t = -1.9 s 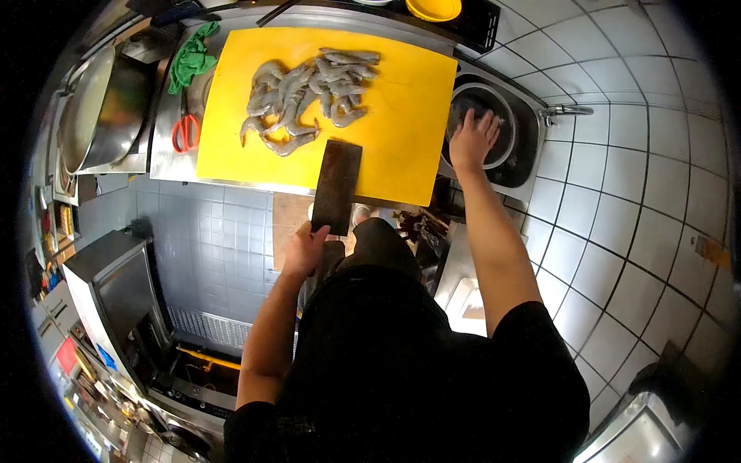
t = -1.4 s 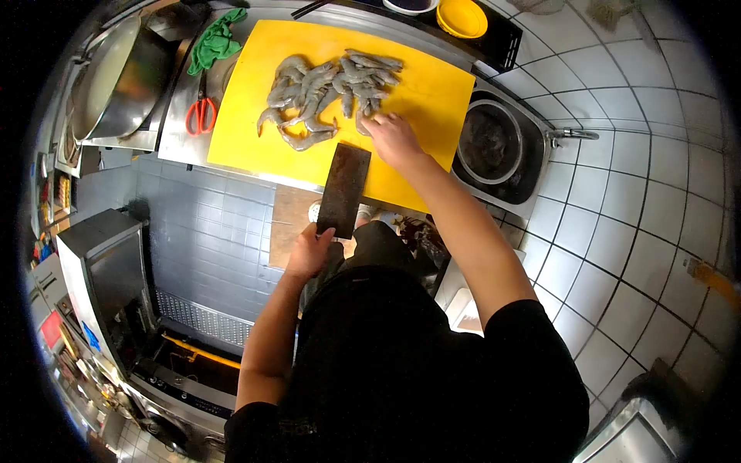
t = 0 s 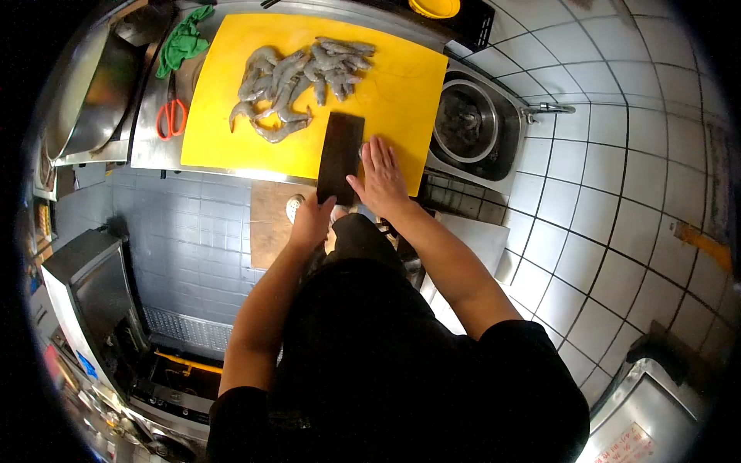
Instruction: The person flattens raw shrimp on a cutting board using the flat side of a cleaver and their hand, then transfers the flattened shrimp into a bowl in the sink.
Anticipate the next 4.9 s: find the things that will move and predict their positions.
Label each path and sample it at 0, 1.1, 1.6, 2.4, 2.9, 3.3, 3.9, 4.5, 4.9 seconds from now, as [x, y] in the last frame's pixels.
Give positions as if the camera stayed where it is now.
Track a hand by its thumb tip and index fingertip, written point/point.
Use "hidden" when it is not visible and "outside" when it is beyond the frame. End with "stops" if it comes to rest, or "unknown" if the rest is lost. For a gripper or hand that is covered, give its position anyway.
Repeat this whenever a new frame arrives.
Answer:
steel cleaver: [340, 159] [283, 180] [243, 204] [336, 168] [344, 167] [350, 162] [317, 166] [270, 192] [251, 208]
raw grey shrimp: [279, 133] [279, 133] [272, 136] [375, 145] [370, 146] [374, 142] hidden hidden hidden
left hand: [336, 198]/[325, 205] [287, 225]/[282, 237] [263, 244]/[265, 258] [325, 206]/[317, 213] [336, 205]/[329, 211] [337, 198]/[326, 203] [308, 206]/[303, 213] [280, 234]/[279, 245] [264, 249]/[265, 261]
right hand: [350, 176]/[367, 143] [436, 113]/[448, 101] [290, 153]/[275, 145] [373, 153]/[384, 138] [357, 171]/[375, 137] [359, 171]/[376, 138] [359, 182]/[362, 151] [321, 127]/[318, 113] [305, 127]/[303, 117]

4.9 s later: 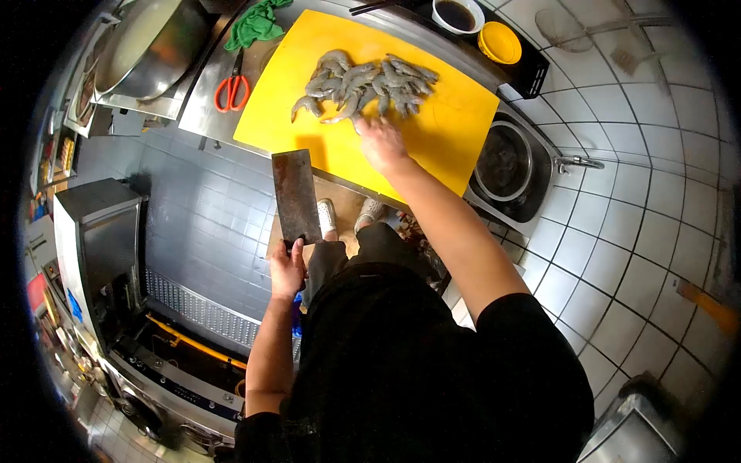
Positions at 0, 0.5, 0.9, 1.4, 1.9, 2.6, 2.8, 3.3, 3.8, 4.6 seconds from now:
steel cleaver: [296, 198] [339, 189] [367, 187] [366, 186] [370, 185] [375, 180] [377, 179] stops
raw grey shrimp: [358, 120] [441, 170] [441, 167] stops
left hand: [301, 239]/[298, 251] [328, 230]/[317, 239] [350, 227]/[339, 232] [354, 224]/[345, 233] [359, 223]/[349, 233] [365, 218]/[358, 225] stops
right hand: [364, 135]/[363, 125] [448, 159]/[451, 158] [452, 158]/[456, 147] [490, 148]/[502, 144] [465, 185]/[466, 188] [468, 186]/[468, 191] [473, 187]/[472, 193] [459, 195]/[461, 199] [458, 201]/[460, 204] [532, 202]/[539, 198]

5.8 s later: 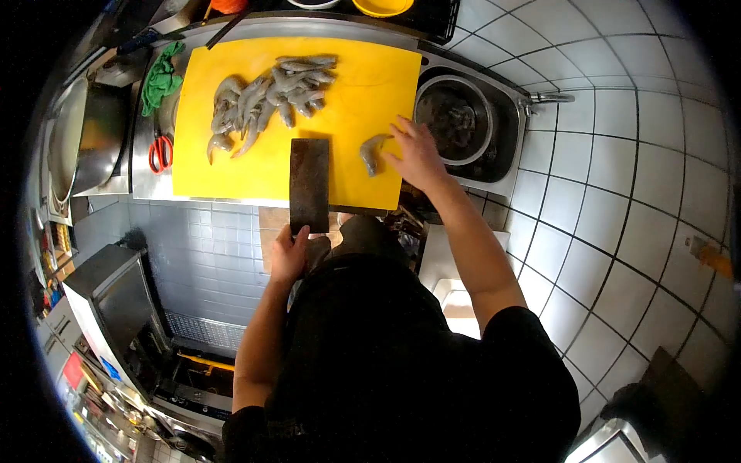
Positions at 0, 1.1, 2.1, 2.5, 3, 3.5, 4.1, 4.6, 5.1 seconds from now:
steel cleaver: [309, 186] [299, 191] [304, 189] [308, 179] [302, 182] [277, 204] [264, 218] [270, 210] [298, 196]
raw grey shrimp: [368, 149] hidden [328, 165] [327, 165] [328, 165] hidden hidden hidden hidden
raw grey shrimp: [286, 113] [286, 113] [286, 113] [286, 113] [286, 113] [286, 113] [283, 110] [348, 154] [343, 160]
left hand: [306, 229]/[303, 236] [296, 231]/[295, 240] [302, 228]/[297, 231] [304, 220]/[298, 224] [294, 221]/[292, 227] [280, 245]/[278, 254] [274, 256]/[272, 269] [274, 251]/[271, 260] [293, 235]/[288, 241]
right hand: [389, 152]/[391, 124] [311, 197]/[324, 160] [314, 195]/[328, 158] [314, 196]/[328, 158] [316, 197]/[328, 160] [409, 127]/[426, 108] [276, 111]/[286, 105] [344, 166]/[351, 141] [341, 174]/[345, 150]

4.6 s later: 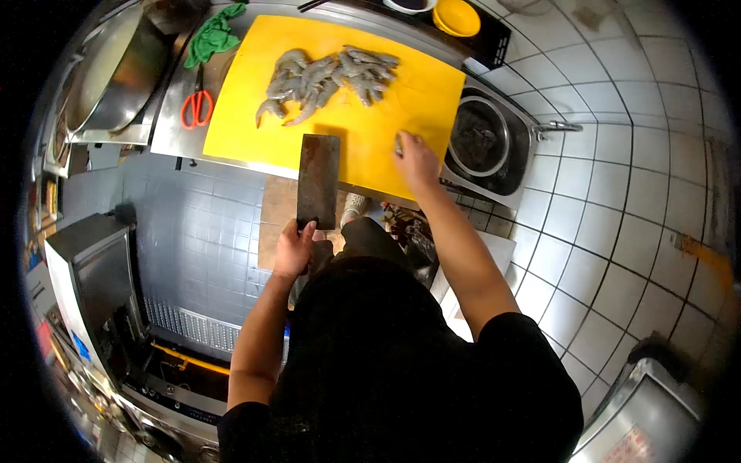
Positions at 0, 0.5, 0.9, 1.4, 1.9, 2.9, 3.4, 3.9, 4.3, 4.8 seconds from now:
steel cleaver: [318, 182] [344, 175] [353, 173] [356, 173] [357, 167] [359, 173] [322, 175] [325, 186] [328, 183] [340, 176]
raw grey shrimp: [362, 93] [362, 93] [362, 93] [362, 93] [362, 93] [362, 93] [362, 93] [362, 92] [377, 148] [374, 154]
left hand: [315, 224]/[308, 234] [334, 213]/[324, 219] [342, 209]/[331, 218] [346, 209]/[340, 218] [345, 205]/[336, 212] [341, 207]/[332, 210] [317, 214]/[311, 224] [321, 227]/[315, 237] [323, 223]/[314, 229] [333, 213]/[323, 224]
right hand: [395, 154]/[404, 134] [389, 162]/[394, 142] [384, 163]/[396, 146] [377, 165]/[396, 140] [368, 171]/[390, 142] [372, 174]/[391, 143] [424, 144]/[435, 124] [365, 95]/[363, 82] [379, 159]/[378, 141] [367, 162]/[383, 145]

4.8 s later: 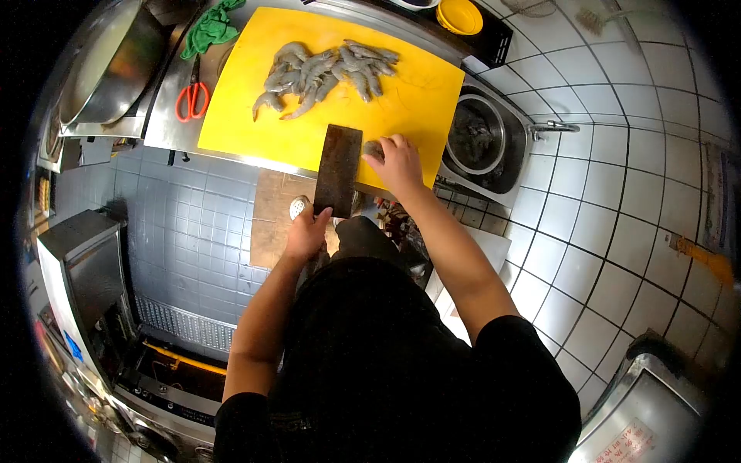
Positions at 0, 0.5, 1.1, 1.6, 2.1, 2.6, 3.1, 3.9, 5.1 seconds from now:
steel cleaver: [338, 171] [344, 162] [349, 159] [330, 167] [327, 175] [327, 180] [330, 173] [343, 167] [329, 166]
raw grey shrimp: [360, 84] [360, 84] [360, 84] [360, 84] [362, 86] [386, 104] [380, 143] [369, 149] hidden
left hand: [330, 209]/[320, 220] [338, 202]/[332, 207] [336, 200]/[327, 204] [325, 206]/[320, 215] [323, 214]/[317, 225] [323, 220]/[315, 227] [322, 213]/[313, 213] [334, 205]/[326, 215] [322, 206]/[316, 217]
right hand: [366, 158]/[382, 140] [356, 173]/[373, 142] [356, 173]/[373, 141] [402, 154]/[419, 126] [366, 91]/[375, 89] [391, 116]/[403, 110] [380, 158]/[382, 130] [356, 171]/[373, 140] [430, 138]/[446, 119]

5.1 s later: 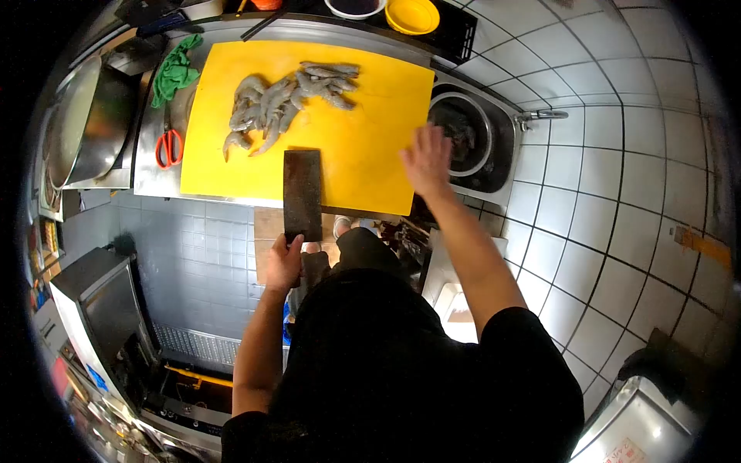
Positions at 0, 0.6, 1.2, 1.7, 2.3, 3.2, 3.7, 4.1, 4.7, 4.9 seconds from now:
steel cleaver: [302, 196] [301, 203] [304, 200] [307, 199] [310, 196] [313, 183] [310, 190] [309, 197] [311, 188] [314, 175]
raw grey shrimp: [338, 101] [335, 96] [346, 166] [353, 170] [338, 171] [334, 171] [332, 172] [333, 172] [334, 172] hidden
left hand: [301, 236]/[297, 247] [303, 244]/[302, 253] [302, 242]/[297, 247] [305, 237]/[302, 243] [308, 235]/[303, 242] [304, 223]/[299, 226] [301, 227]/[297, 232] [300, 235]/[297, 242] [301, 226]/[298, 230] [305, 214]/[298, 219]
right hand: [402, 150]/[417, 127] [333, 107]/[343, 99] [347, 182]/[343, 152] [352, 180]/[361, 165] [336, 182]/[343, 159] [322, 195]/[341, 161] [323, 194]/[340, 160] unknown

